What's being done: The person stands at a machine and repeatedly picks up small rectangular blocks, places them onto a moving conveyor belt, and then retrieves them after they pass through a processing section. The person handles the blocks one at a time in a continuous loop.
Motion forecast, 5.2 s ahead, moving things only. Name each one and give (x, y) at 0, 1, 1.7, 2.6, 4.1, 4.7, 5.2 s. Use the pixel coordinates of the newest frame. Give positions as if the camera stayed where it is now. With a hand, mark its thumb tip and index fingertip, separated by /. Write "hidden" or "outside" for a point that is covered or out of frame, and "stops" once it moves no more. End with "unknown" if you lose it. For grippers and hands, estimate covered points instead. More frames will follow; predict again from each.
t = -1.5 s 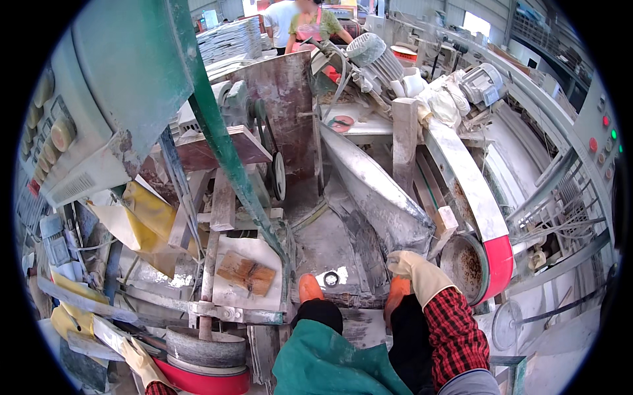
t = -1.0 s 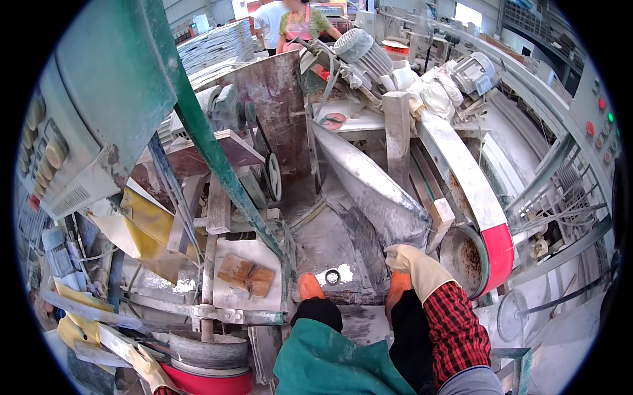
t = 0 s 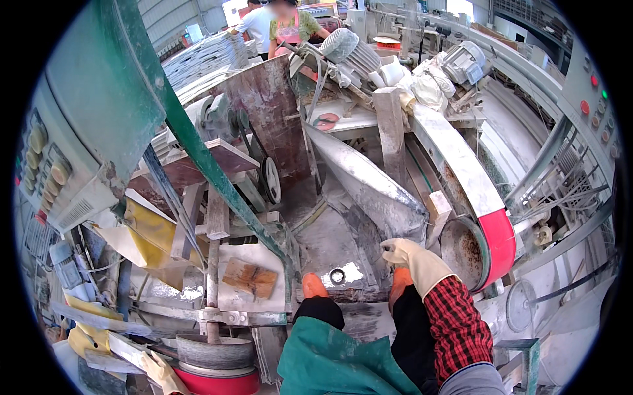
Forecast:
small white rectangular block: hidden hidden hidden (144, 359) (185, 276) (477, 202) (487, 202)
left hand: (153, 352)/(142, 351) (161, 353)/(146, 351) (168, 358)/(152, 352) (172, 360)/(156, 353) (219, 312)/(193, 289) (226, 276)/(216, 253) (162, 364)/(144, 351)
right hand: (386, 256)/(383, 245) (384, 258)/(380, 246) (381, 260)/(377, 249) (380, 261)/(375, 249) (348, 251)/(340, 236) (474, 208)/(486, 196) (480, 224)/(485, 219)

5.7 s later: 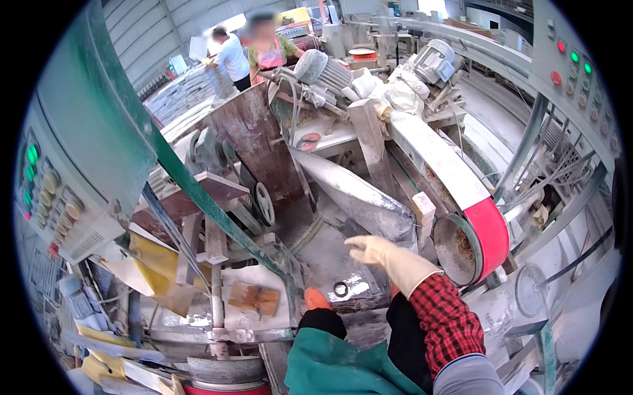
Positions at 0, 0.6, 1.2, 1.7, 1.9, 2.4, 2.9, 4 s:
small white rectangular block: (154, 378) (221, 291) (480, 204) (477, 204) (478, 206) hidden hidden hidden
left hand: (178, 386)/(160, 376) (239, 314)/(211, 283) (200, 330)/(185, 312) (179, 374)/(168, 373) (181, 376)/(167, 374) (181, 376)/(163, 371) (165, 375)/(154, 375) (168, 377)/(157, 377)
right hand: (353, 254)/(346, 242) (277, 277)/(276, 260) (479, 208)/(486, 199) (482, 206)/(486, 203) (482, 213)/(484, 210) (370, 240)/(369, 231) (388, 264)/(385, 257) (382, 264)/(380, 259)

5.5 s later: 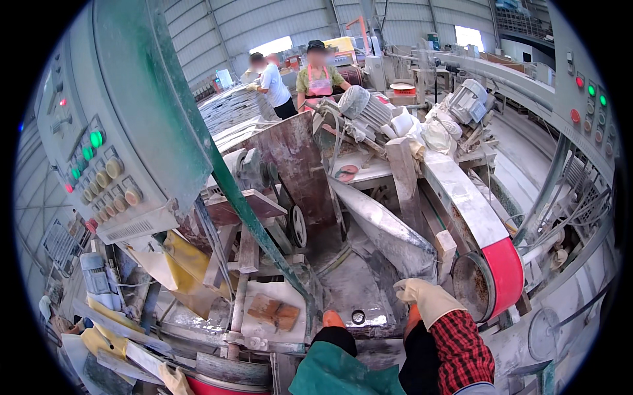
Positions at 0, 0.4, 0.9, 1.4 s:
small white rectangular block: (154, 363) (211, 318) (413, 240) (502, 247)
left hand: (170, 365)/(160, 361) (220, 340)/(204, 324) (324, 298)/(318, 264) (195, 359)/(180, 351)
right hand: (398, 295)/(394, 287) (348, 284)/(344, 277) (418, 252)/(425, 232) (502, 252)/(518, 248)

